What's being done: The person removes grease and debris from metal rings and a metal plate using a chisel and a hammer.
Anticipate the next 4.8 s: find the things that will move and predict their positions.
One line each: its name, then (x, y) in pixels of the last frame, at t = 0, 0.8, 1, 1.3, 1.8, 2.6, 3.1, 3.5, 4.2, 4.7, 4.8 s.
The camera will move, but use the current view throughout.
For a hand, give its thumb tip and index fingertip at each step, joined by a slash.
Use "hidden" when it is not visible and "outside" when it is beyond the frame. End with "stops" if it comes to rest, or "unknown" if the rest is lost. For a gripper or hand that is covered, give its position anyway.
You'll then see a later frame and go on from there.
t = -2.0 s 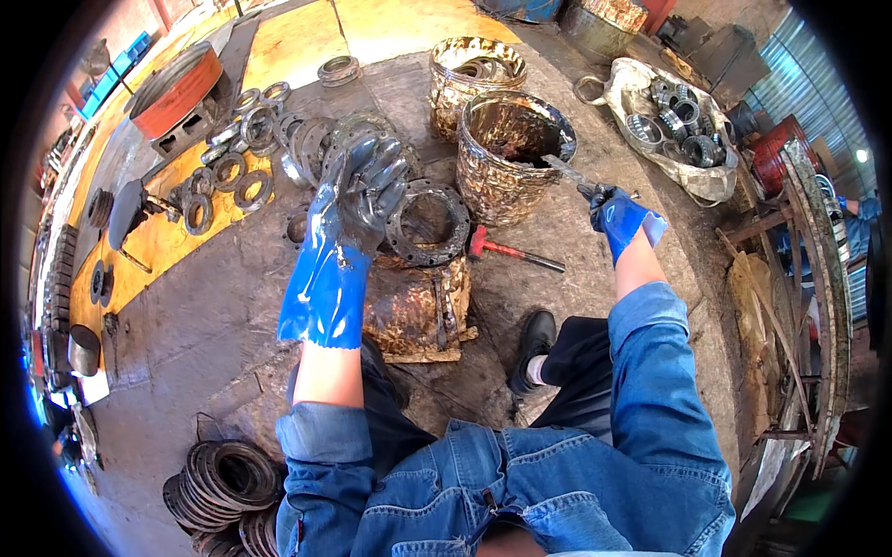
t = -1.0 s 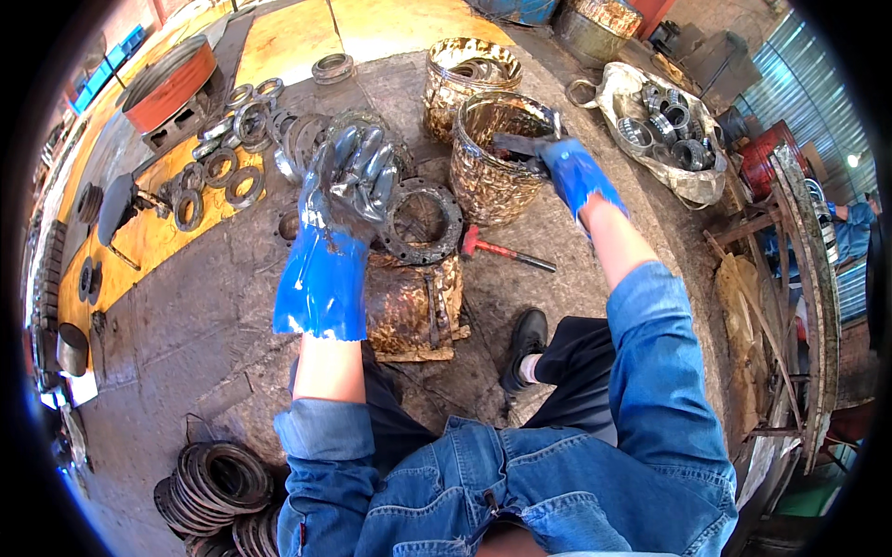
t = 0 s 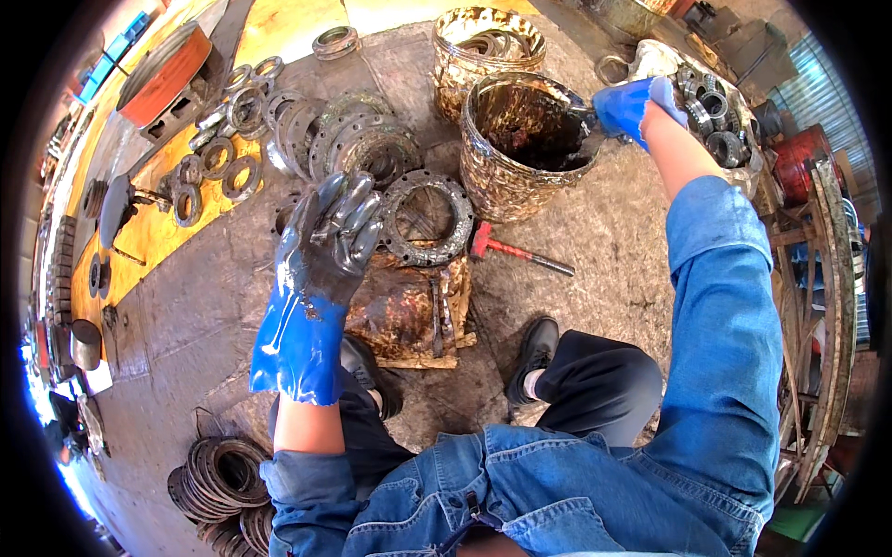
flat steel scraper blade: (585, 117) (588, 145) (592, 154) (637, 144) (599, 91) (608, 132) (588, 151) (523, 105) (500, 62) (480, 73) (477, 82)
left hand: (303, 196)/(337, 179) (324, 192)/(355, 178) (330, 191)/(362, 178) (323, 191)/(357, 176) (323, 193)/(351, 181) (325, 182)/(358, 170) (292, 196)/(329, 176) (298, 196)/(334, 176) unknown
right hand: (619, 124)/(620, 122) (620, 133)/(614, 139) (648, 147)/(638, 150) (671, 127)/(666, 132) (616, 85)/(627, 80) (627, 111)/(633, 112) (610, 120)/(613, 118) (557, 76)/(562, 76) (509, 29)/(518, 33) (479, 48)/(490, 51) (472, 60)/(481, 59)

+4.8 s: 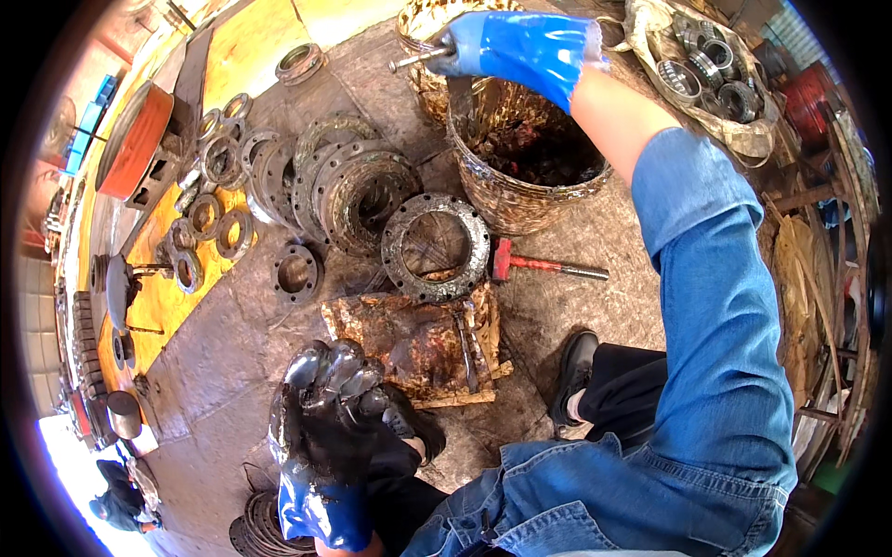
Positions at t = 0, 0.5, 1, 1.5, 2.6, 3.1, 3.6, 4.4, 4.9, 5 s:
flat steel scraper blade: (459, 89) (498, 148) (601, 164) (638, 186) (602, 191) (481, 327) (489, 348) (492, 313) (478, 327) (479, 331)
greasy metal flange ring with bolt holes: (435, 246) (435, 246) (435, 246) (435, 246) (435, 246) (435, 246) (435, 246) (461, 252) (438, 288) (434, 293)
right hand: (444, 63)/(457, 57) (514, 156)/(509, 139) (626, 155)/(625, 150) (680, 218)/(670, 208) (630, 229)/(606, 226) (528, 330)/(520, 329) (490, 349)/(509, 346) (481, 335)/(495, 333) (484, 351)/(490, 352) (489, 354)/(491, 355)

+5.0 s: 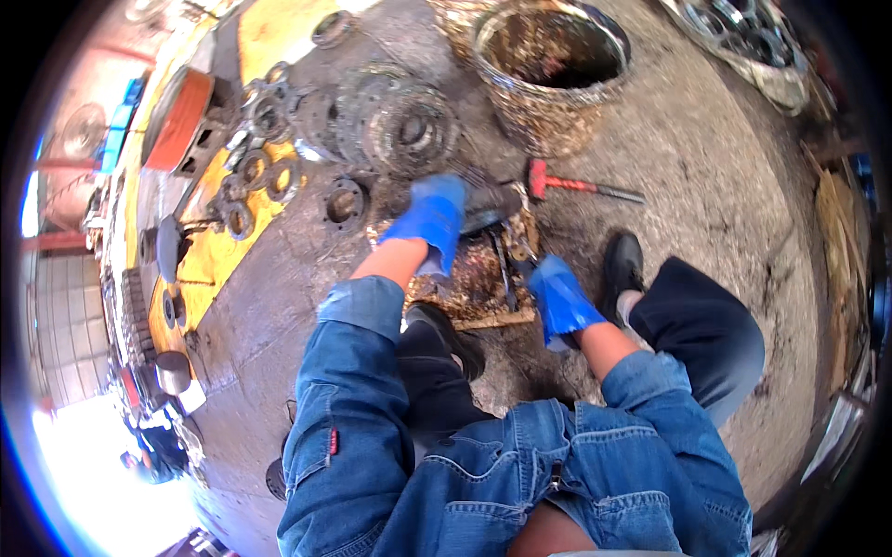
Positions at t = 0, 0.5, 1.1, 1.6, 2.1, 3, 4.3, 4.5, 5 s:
flat steel scraper blade: (521, 248) (570, 220) (565, 229) (568, 221) (569, 206) (558, 220) (520, 200) (523, 196) (544, 191)
greasy metal flange ring with bolt holes: (477, 209) (482, 227) (465, 238) (454, 243) (451, 248) (447, 251) (449, 231) (449, 208) (431, 183)
left hand: (456, 212)/(457, 196) (462, 248)/(460, 223) (442, 262)/(442, 237) (429, 272)/(427, 244) (428, 278)/(426, 250) (423, 279)/(422, 251) (429, 249)/(424, 228) (432, 225)/(430, 205) (397, 185)/(390, 166)
right hand: (531, 271)/(534, 274) (594, 218)/(588, 224) (594, 219)/(590, 222) (594, 207)/(589, 212) (594, 193)/(591, 198) (576, 204)/(572, 208) (515, 207)/(513, 193) (521, 175)/(517, 179) (556, 177)/(553, 186)

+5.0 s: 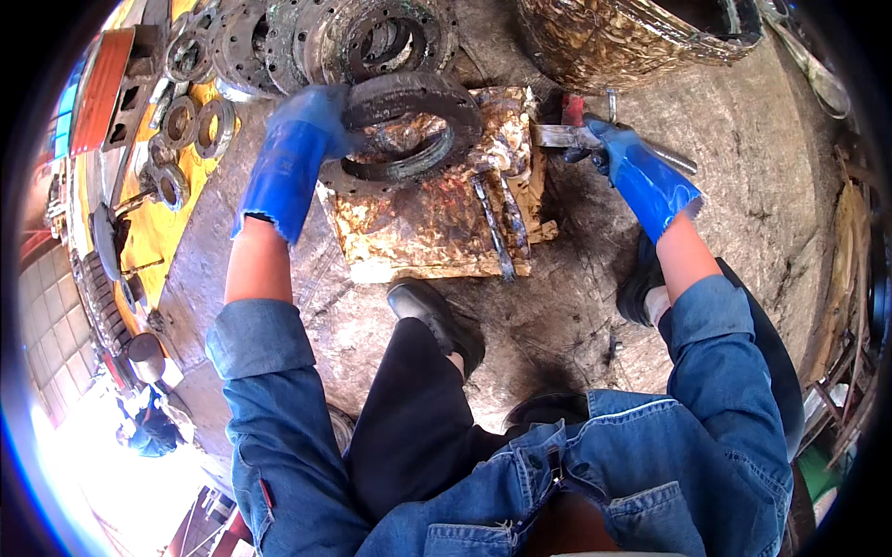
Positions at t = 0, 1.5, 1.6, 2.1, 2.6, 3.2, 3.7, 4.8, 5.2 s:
flat steel scraper blade: (567, 136) (504, 227) (504, 229) (412, 47) (447, 92) (486, 125) (481, 163) (441, 74) (368, 151)
greasy metal flange ring with bolt holes: (404, 127) (382, 126) stops
slim steel chisel: (493, 227) (475, 250) (485, 249) (440, 243) (435, 248) (437, 247) (433, 251) (417, 252) (414, 257)
left hand: (351, 135)/(338, 105) (477, 199)/(476, 201) (484, 203)/(481, 201) (430, 196)/(430, 186) (421, 204)/(422, 199) (418, 212)/(417, 201) (415, 212)/(415, 203) (404, 217)/(407, 203) (407, 212)/(407, 198)
right hand: (587, 121)/(580, 130) (549, 206)/(553, 209) (540, 208)/(554, 216) (453, 2)/outside (491, 51)/(484, 37) (542, 107)/(537, 98) (542, 160)/(542, 158) (503, 87)/(503, 80) (430, 111)/(436, 100)

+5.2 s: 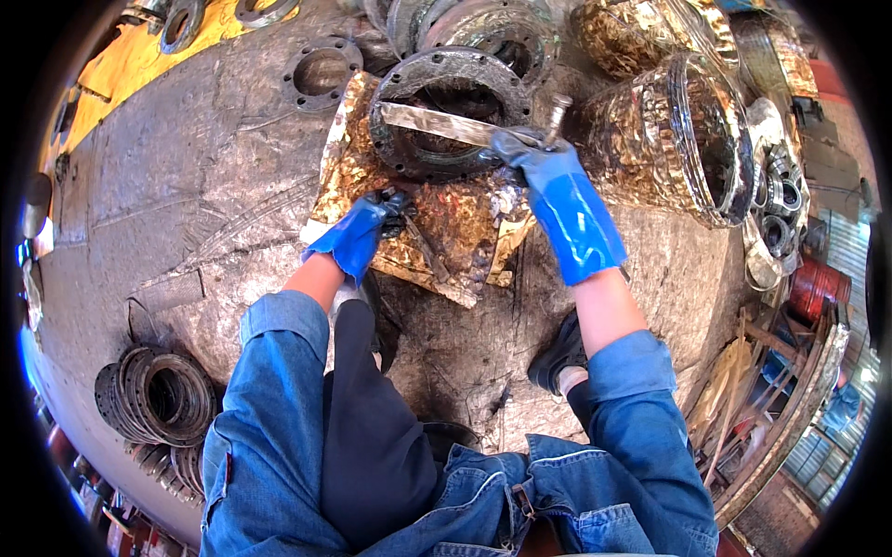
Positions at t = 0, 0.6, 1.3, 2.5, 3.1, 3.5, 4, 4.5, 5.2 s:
flat steel scraper blade: (439, 125) (426, 130) (441, 158) (510, 262) (491, 268) stops
red hammer with black grip: (590, 234) (590, 234) (590, 234) (590, 234) (586, 230) (593, 229) (642, 124) (600, 113) (726, 131)
slim steel chisel: (421, 242) (424, 244) (427, 240) (431, 86) (479, 101) (456, 97) (470, 111) (472, 112) (477, 117)
left hand: (402, 197)/(406, 185) (401, 203)/(404, 192) (402, 200)/(407, 190) (434, 85)/(440, 78) (490, 109)/(489, 96) (476, 104)/(478, 98) (468, 122)/(473, 120) (465, 125)/(472, 123) (466, 136)/(482, 127)
right hand: (511, 135)/(515, 129) (481, 124)/(481, 121) (515, 164)/(513, 159) (496, 333)/(500, 300) (588, 238)/(596, 230) (592, 234)/(596, 231) (625, 166)/(597, 175) (599, 141)/(576, 151) (654, 146)/(612, 160)

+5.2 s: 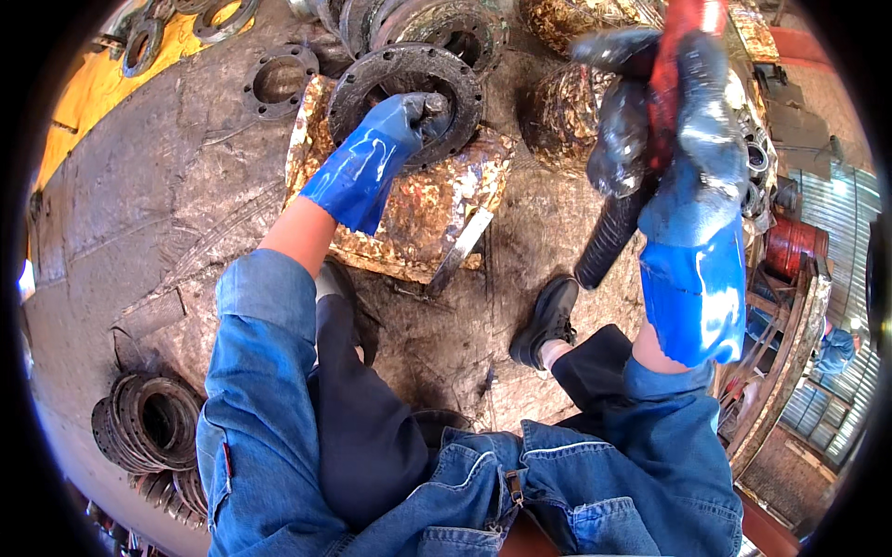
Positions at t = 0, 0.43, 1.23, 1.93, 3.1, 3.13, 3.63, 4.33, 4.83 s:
red hammer with black grip: (669, 91) (553, 124) (727, 121) (586, 106) (695, 107) (641, 105) (688, 112) (686, 148) (516, 190)
slim steel chisel: (433, 107) (439, 112) (434, 113) (434, 119) (424, 114) (426, 116) (421, 118) (438, 127) (429, 170)
left hand: (424, 127)/(438, 117) (438, 124)/(444, 119) (438, 120)/(440, 123) (435, 129)/(438, 127) (426, 131)/(431, 126) (427, 135)/(431, 129) (423, 120)/(429, 112) (422, 141)/(427, 137) (420, 166)/(429, 154)
right hand: (599, 112)/(561, 131) (571, 129)/(542, 152) (601, 125)/(570, 143) (528, 143)/(511, 158) (608, 124)/(549, 152) (587, 126)/(535, 156) (616, 131)/(551, 162) (599, 140)/(545, 162) (520, 203)/(512, 215)

